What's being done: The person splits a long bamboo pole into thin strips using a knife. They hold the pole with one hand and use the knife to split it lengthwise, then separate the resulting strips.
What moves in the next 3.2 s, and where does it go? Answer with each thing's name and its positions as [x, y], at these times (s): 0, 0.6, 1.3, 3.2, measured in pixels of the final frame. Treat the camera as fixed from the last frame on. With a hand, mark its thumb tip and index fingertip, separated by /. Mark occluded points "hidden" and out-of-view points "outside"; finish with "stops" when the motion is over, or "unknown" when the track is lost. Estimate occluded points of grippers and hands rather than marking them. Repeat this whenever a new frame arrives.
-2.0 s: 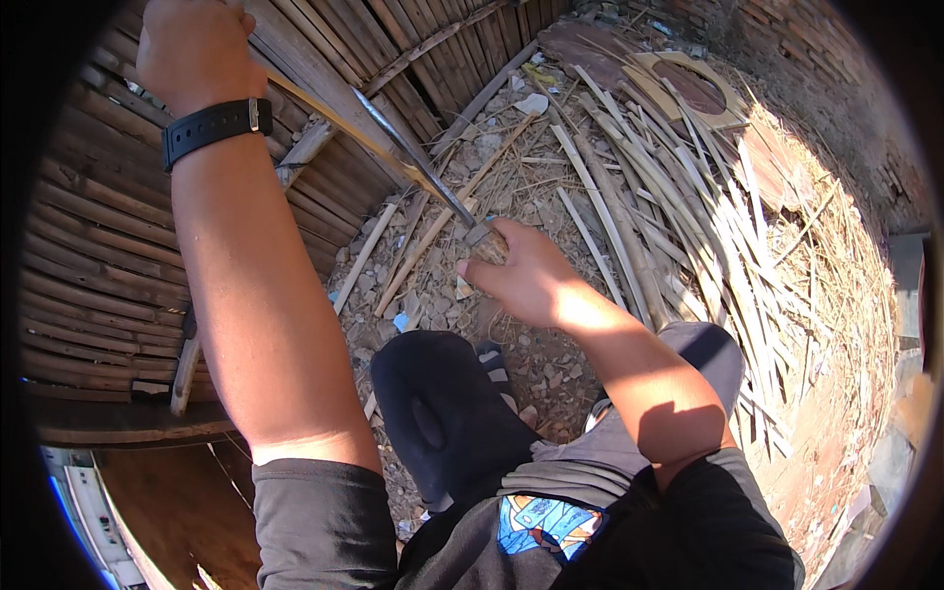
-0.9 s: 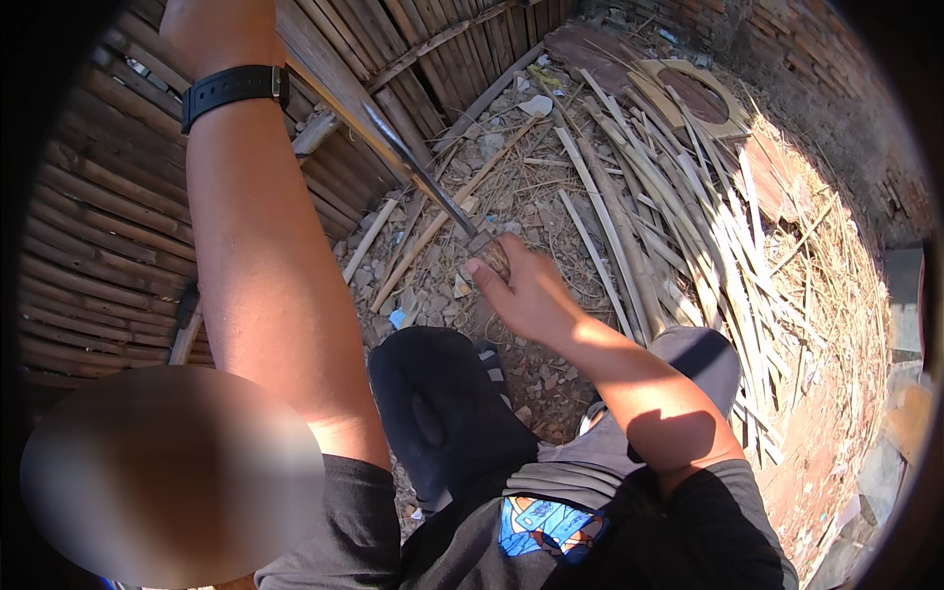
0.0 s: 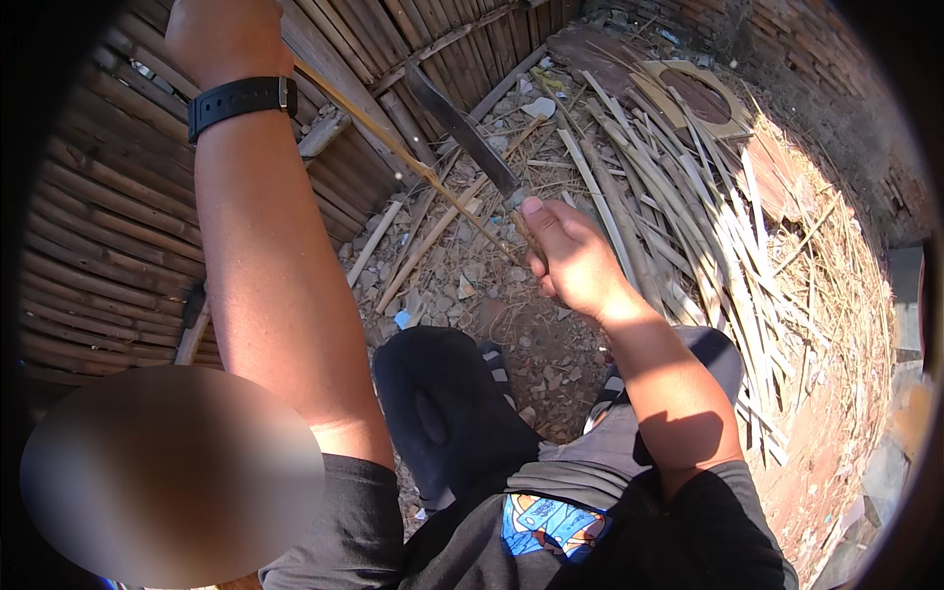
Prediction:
long knife with wooden handle: [484, 156] [510, 230] [494, 214] [443, 199]
right hand: [527, 197]/[521, 228] [529, 254]/[537, 277] [517, 250]/[529, 271] [474, 268]/[490, 260]

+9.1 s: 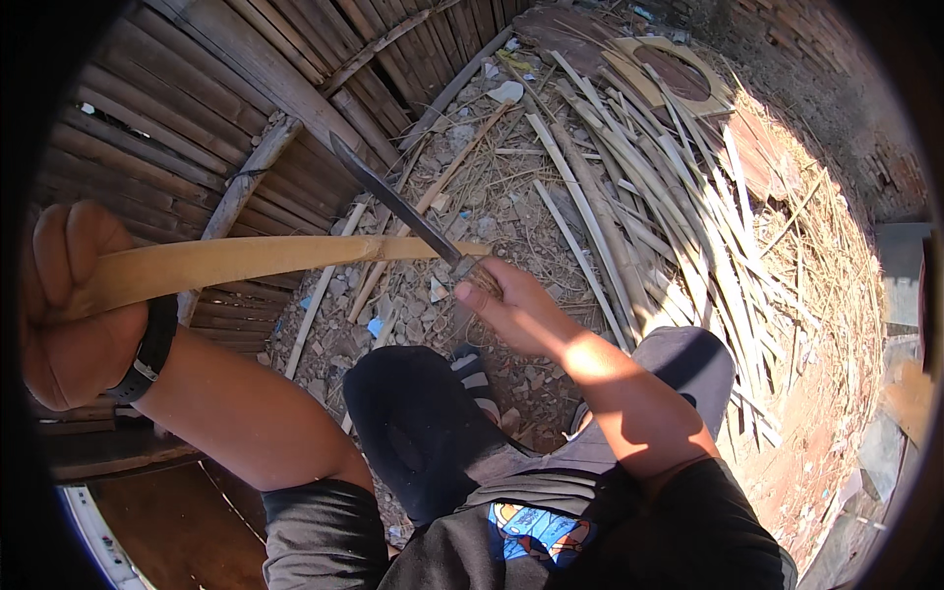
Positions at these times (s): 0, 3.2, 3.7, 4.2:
long knife with wooden handle: [417, 224] [393, 278] [393, 280] [399, 290]
long flat bamboo strip: [288, 252] hidden hidden [314, 304]
right hand: [464, 287]/[475, 274] [450, 343]/[453, 317] [449, 342]/[453, 314] [459, 345]/[461, 316]

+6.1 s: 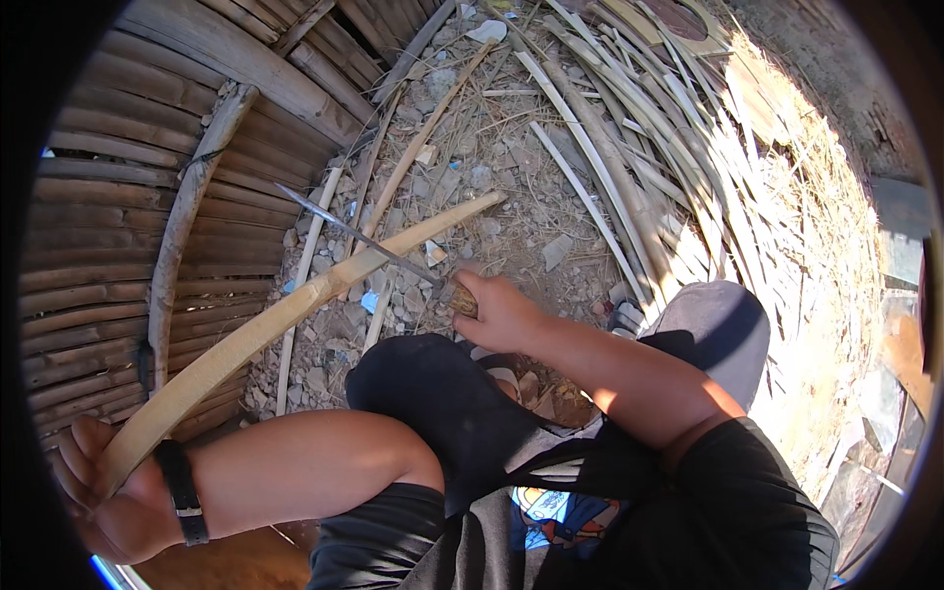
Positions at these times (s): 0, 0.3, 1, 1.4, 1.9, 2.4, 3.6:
long knife with wooden handle: [386, 252] [412, 230] [452, 229] [400, 245] [458, 226] [455, 223] [440, 235]
right hand: [460, 321]/[466, 297] [470, 310]/[477, 286] [486, 295]/[492, 273] [462, 310]/[464, 279] [489, 290]/[494, 268] [482, 294]/[490, 269] [486, 305]/[494, 281]

